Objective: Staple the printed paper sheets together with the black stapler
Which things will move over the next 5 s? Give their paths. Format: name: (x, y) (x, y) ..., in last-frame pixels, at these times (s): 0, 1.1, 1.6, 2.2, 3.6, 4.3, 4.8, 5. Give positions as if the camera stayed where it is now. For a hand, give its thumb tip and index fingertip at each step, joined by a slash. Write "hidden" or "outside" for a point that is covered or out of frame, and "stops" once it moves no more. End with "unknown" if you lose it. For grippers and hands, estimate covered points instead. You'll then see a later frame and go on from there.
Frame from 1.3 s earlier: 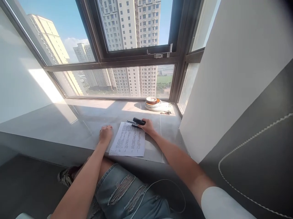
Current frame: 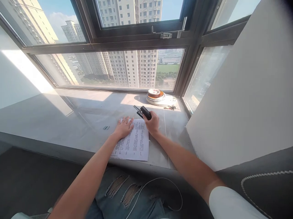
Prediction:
black stapler: (145, 113) (142, 117) (142, 118) (141, 118) (132, 125) (133, 123) stops
small strip of metal staples: (106, 128) (106, 128) (106, 128) (106, 128) (108, 130) (107, 123) (120, 120) (124, 120)
left hand: (135, 125)/(134, 118) (117, 117)/(120, 118) (118, 118)/(120, 119) (125, 137)/(128, 131) (108, 131)/(111, 125) (106, 126)/(109, 122) (120, 120)/(124, 119) (121, 120)/(125, 117)
right hand: (144, 114)/(146, 115) (140, 119)/(143, 119) (140, 120)/(143, 119) (141, 120)/(143, 119) (133, 127)/(137, 127) stops

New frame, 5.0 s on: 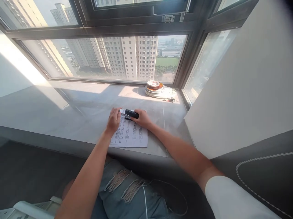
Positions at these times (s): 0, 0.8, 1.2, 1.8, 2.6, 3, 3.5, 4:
left hand: (119, 111)/(122, 108) (124, 117)/(125, 116) (123, 118)/(125, 116) (123, 118)/(125, 117) (124, 119)/(124, 117) (111, 120)/(112, 117) (112, 109)/(113, 110) (110, 106)/(111, 107)

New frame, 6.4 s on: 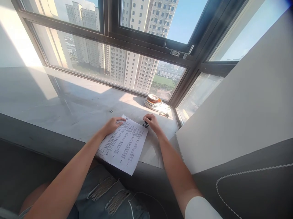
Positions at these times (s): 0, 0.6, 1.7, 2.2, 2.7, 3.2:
printed paper sheets: (124, 144) (122, 142) (122, 141) (122, 139) (124, 136) (123, 137)
left hand: (124, 123)/(126, 121) (123, 122)/(124, 121) (122, 122)/(123, 121) (121, 121)/(123, 120) (118, 119)/(121, 118) (118, 119)/(121, 118)
right hand: (145, 118)/(144, 123) (147, 117)/(142, 113) (146, 115)/(144, 115) (145, 117)/(145, 114) (148, 115)/(147, 119) (146, 116)/(145, 123)

